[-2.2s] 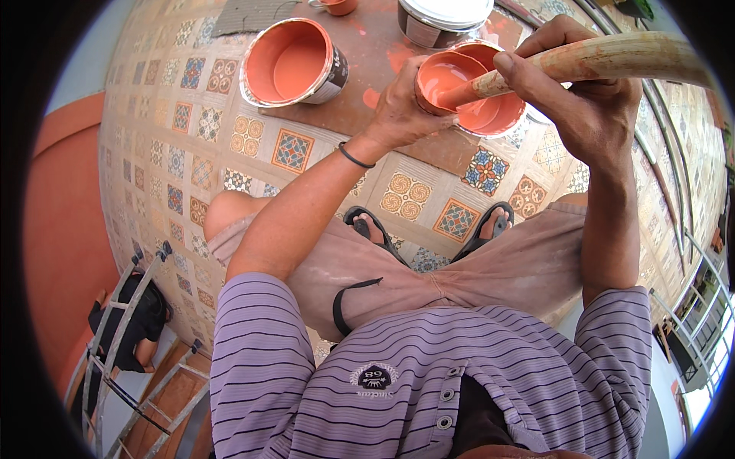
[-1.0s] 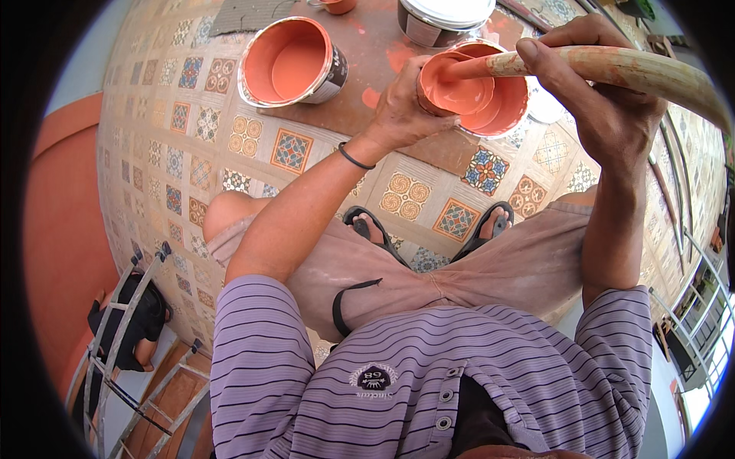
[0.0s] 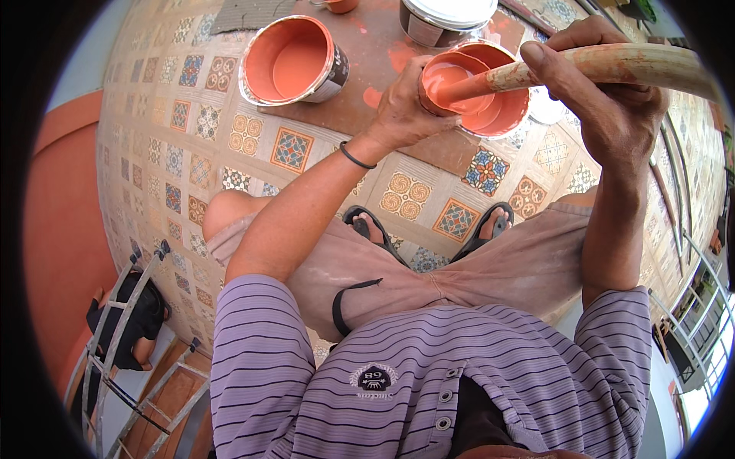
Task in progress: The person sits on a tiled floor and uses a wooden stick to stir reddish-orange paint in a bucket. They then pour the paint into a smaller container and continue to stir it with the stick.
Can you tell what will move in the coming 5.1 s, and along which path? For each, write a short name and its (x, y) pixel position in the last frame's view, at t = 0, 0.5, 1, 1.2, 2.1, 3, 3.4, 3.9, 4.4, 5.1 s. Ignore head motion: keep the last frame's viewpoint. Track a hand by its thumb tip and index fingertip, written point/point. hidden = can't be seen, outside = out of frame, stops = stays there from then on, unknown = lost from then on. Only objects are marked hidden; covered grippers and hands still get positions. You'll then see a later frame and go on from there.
right hand: (539, 52)/(543, 43) (528, 79)/(525, 68) (521, 74)/(527, 68) (499, 65)/(506, 61) (503, 59)/(511, 53) (502, 65)/(504, 57) (499, 64)/(503, 52) (504, 65)/(509, 58) (505, 67)/(513, 63) (509, 52)/(516, 53)

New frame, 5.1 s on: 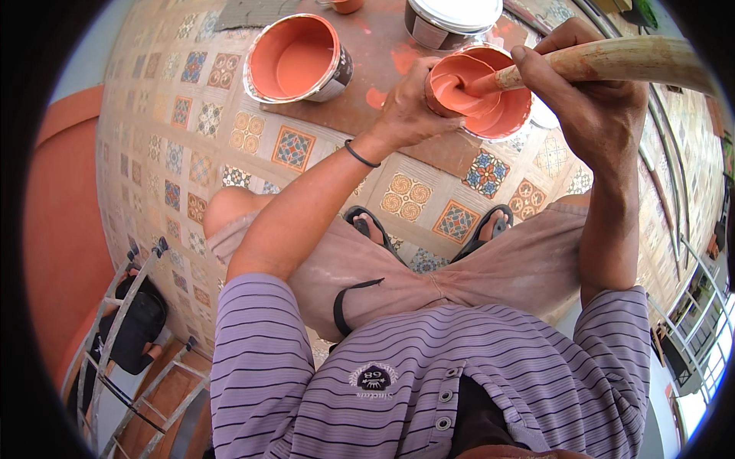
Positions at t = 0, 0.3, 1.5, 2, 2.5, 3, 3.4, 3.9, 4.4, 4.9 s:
right hand: (516, 56)/(523, 57) (513, 64)/(519, 60) (508, 68)/(517, 64) (506, 69)/(513, 67) (521, 50)/(528, 51) (507, 72)/(513, 68) (505, 74)/(513, 71) (511, 68)/(517, 62) (507, 68)/(514, 66) (508, 63)/(513, 59)

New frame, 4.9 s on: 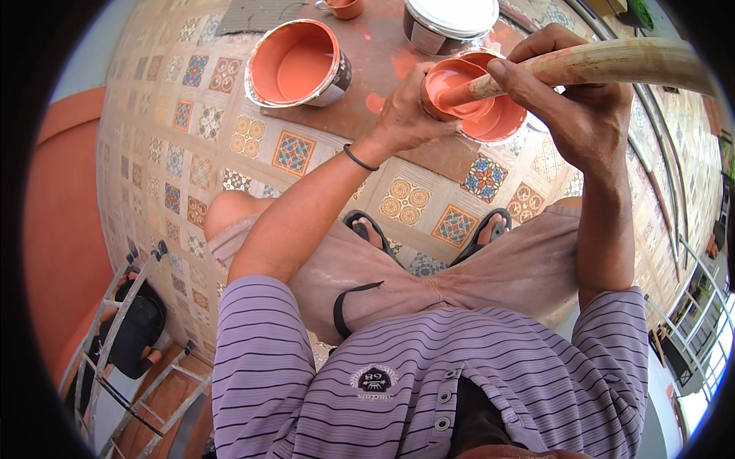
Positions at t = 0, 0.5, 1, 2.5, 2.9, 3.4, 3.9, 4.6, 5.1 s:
right hand: (504, 67)/(509, 63) (505, 73)/(510, 66) (503, 84)/(503, 74) (502, 68)/(506, 59) (505, 70)/(509, 64) (502, 74)/(510, 69) (511, 59)/(519, 57) (520, 58)/(530, 56) (505, 68)/(514, 64)

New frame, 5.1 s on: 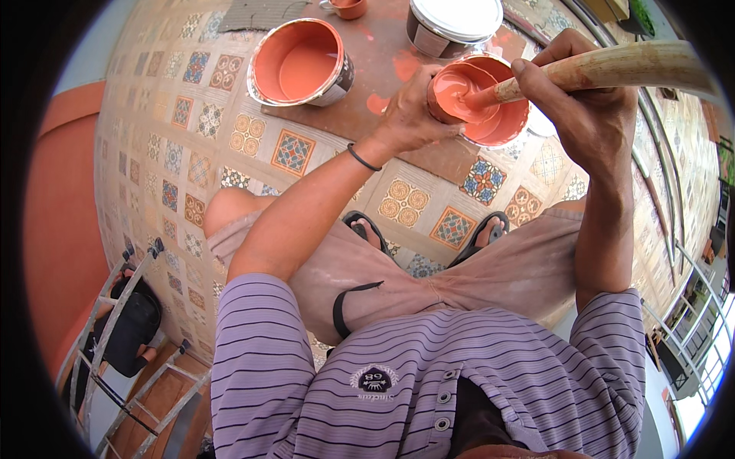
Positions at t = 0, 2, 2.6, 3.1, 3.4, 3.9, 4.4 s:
right hand: (510, 73)/(518, 69) (513, 119)/(519, 105) (520, 112)/(528, 102) (510, 115)/(518, 103) stops

